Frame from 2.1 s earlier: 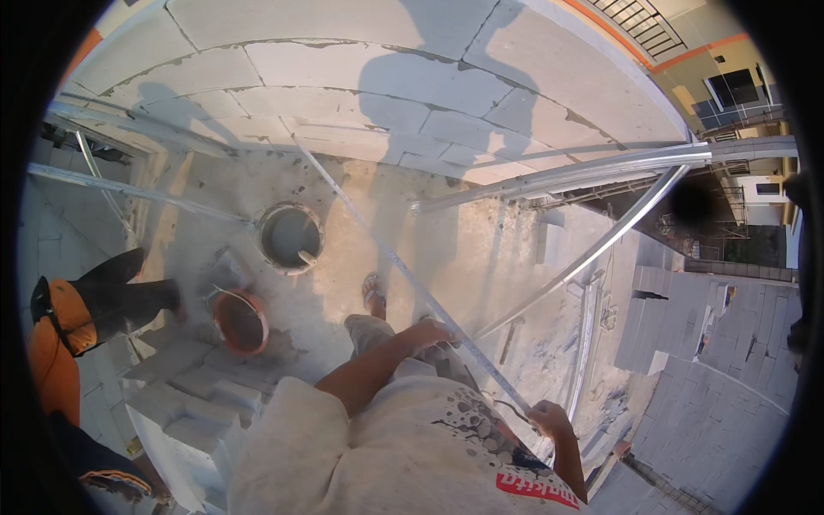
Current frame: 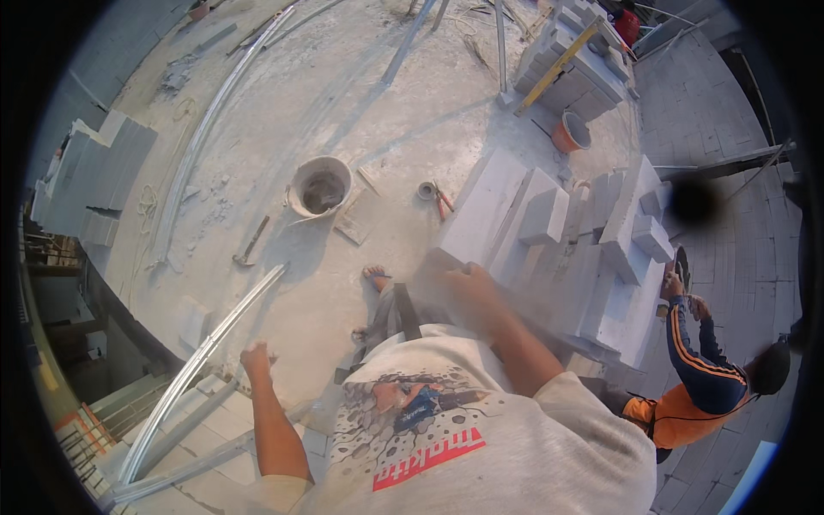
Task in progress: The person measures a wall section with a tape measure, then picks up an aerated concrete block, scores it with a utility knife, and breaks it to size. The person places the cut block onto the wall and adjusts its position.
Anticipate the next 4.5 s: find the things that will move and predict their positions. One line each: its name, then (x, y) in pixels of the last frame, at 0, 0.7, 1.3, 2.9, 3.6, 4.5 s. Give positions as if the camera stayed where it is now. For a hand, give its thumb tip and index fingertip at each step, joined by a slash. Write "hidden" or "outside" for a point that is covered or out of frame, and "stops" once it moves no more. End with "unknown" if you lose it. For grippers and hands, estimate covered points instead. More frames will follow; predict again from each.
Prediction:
tape measure: (442, 268) (267, 325) (215, 333) (187, 204) hidden (504, 416)
left hand: (268, 347)/(268, 349) (242, 315)/(258, 303) (214, 319)/(220, 328) (184, 184)/(196, 203) (392, 304)/(402, 298) (493, 423)/(492, 415)
right hand: (443, 278)/(451, 278) (249, 307)/(257, 302) (296, 169)/(303, 164) (234, 137)/(238, 138) (203, 260)/(202, 256) outside

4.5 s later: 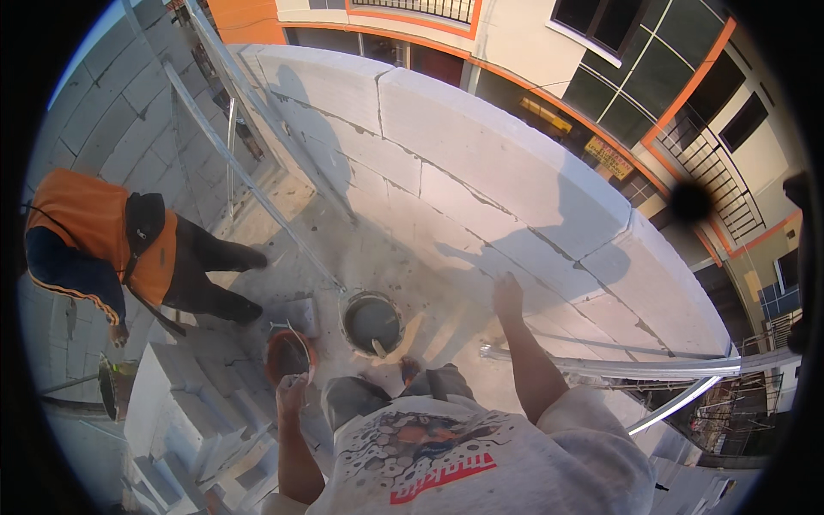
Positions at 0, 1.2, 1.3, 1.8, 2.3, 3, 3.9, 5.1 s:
tape measure: (292, 382) (257, 295) (256, 293) (251, 282) (259, 267) (256, 261) (299, 268) (283, 288)
left hand: (305, 380)/(305, 384) (271, 289)/(270, 292) (271, 288)/(269, 292) (268, 277)/(264, 279) (274, 264)/(271, 266) (271, 259)/(269, 262) (300, 276)/(299, 265) (287, 295)/(280, 291)
right hand: (496, 277)/(500, 273) (422, 130)/(423, 134) (419, 119)/(422, 122) (417, 111)/(433, 113) (416, 114)/(424, 113) (370, 256)/(376, 264) (343, 290)/(349, 293) (339, 318)/(340, 322)

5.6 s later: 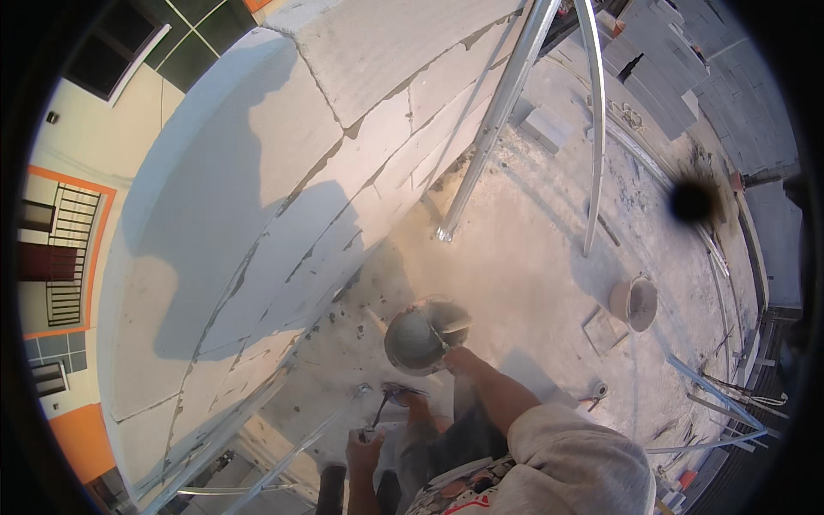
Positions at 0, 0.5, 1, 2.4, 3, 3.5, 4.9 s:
tape measure: (364, 436) (374, 428) (357, 407) (122, 397) (119, 403) (115, 401) (124, 396)
dark mortar bucket with trowel: (424, 337) (491, 294) stops
left hand: (383, 434)/(368, 437) (395, 434)/(365, 425) (390, 430)/(342, 391) (124, 395)/(120, 403) (127, 397)/(123, 405) (124, 398)/(124, 400) (125, 393)/(118, 397)
right hand: (442, 365)/(444, 360) (489, 317)/(490, 314) (359, 415)/(360, 402) (270, 42)/(279, 47) (269, 66)/(263, 51) (304, 47)/(278, 46) (352, 17)/(319, 14)

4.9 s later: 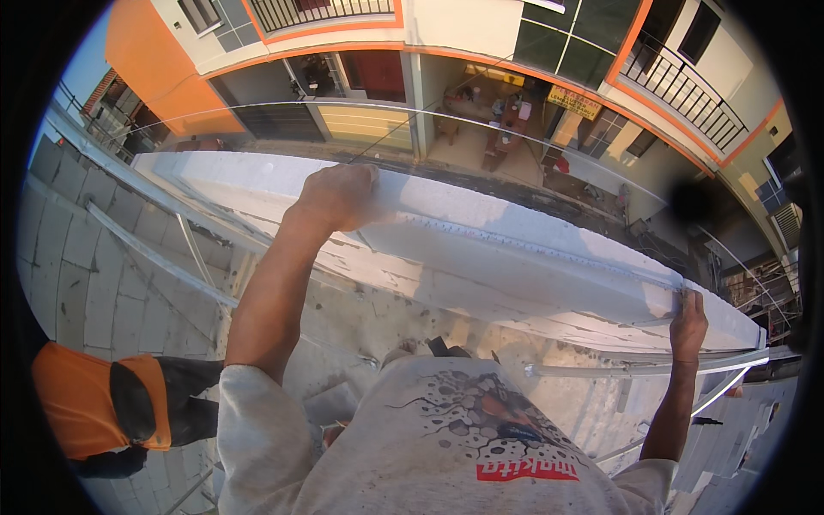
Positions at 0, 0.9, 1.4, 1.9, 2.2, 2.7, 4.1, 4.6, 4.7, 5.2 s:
tape measure: (364, 201) (368, 199) (373, 197) (389, 197) (388, 199) (398, 198) (389, 198) stops
left hand: (391, 217)/(365, 197) (389, 221)/(367, 195) (378, 219)/(357, 200) (364, 215)/(346, 199) (366, 217)/(347, 202) (366, 214)/(350, 197) (359, 215)/(347, 196) (361, 214)/(345, 200) (362, 214)/(345, 200) (361, 214)/(348, 192)
right hand: (686, 308)/(686, 291) (686, 306)/(685, 290) (680, 307)/(681, 291) (676, 286)/(681, 276) (674, 285)/(681, 271) (685, 285)/(691, 280) (668, 331)/(671, 327) (680, 283)/(685, 278) (679, 280)/(683, 275) (675, 315)/(677, 311)

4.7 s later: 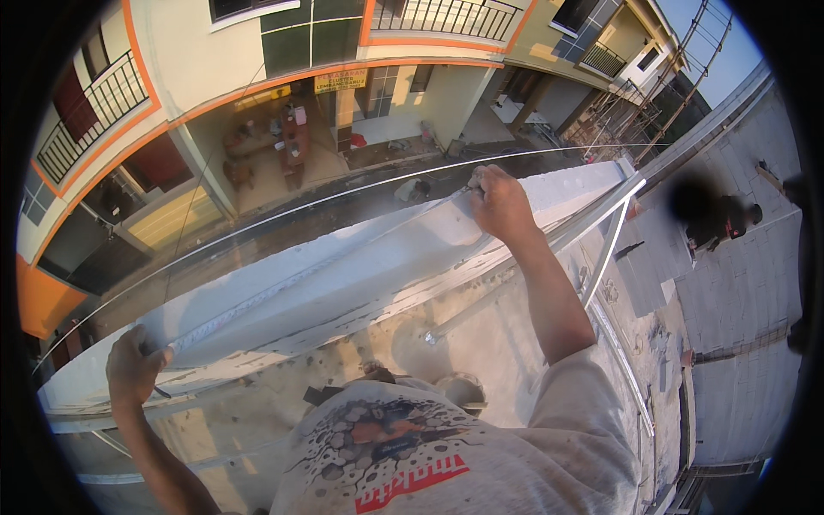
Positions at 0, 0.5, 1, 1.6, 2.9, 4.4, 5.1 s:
tape measure: (153, 346) (152, 347) (153, 353) (164, 383) (210, 414) (235, 323) (239, 329)
left hand: (163, 357)/(147, 353) (163, 357)/(146, 343) (157, 360)/(141, 350) (185, 380)/(168, 369) (180, 407)/(186, 399) (78, 418)/(79, 416) (83, 418)/(86, 416)
right hand: (478, 193)/(479, 186) (496, 228)/(496, 222) (496, 276)/(495, 270) (517, 246)/(516, 241) (218, 442)/(201, 393) (239, 339)/(219, 311) (243, 345)/(223, 316)

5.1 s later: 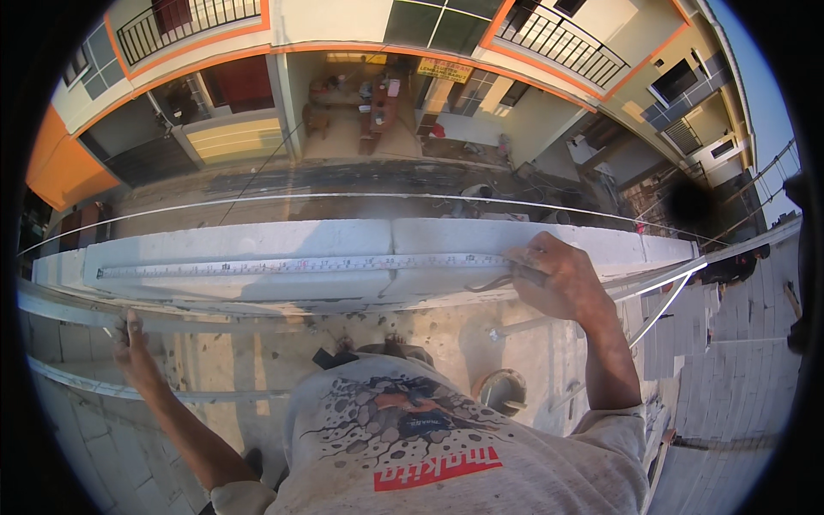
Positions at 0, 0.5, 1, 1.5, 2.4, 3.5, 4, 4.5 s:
tape measure: (529, 270) (527, 271) (541, 275) (568, 270) stops
left hand: (130, 314)/(132, 311) (135, 314)/(135, 311) (122, 313)/(123, 308) (120, 296)/(119, 291) (144, 307)/(142, 305) (136, 302)/(133, 300) (125, 315)/(121, 312) (131, 316)/(130, 314)
right hand: (523, 284)/(512, 254) (521, 286)/(512, 255) (537, 289)/(526, 258) (567, 281)/(555, 256) (566, 284)/(556, 255) (565, 285)/(557, 256) (568, 286)/(558, 255) (573, 283)/(563, 255)

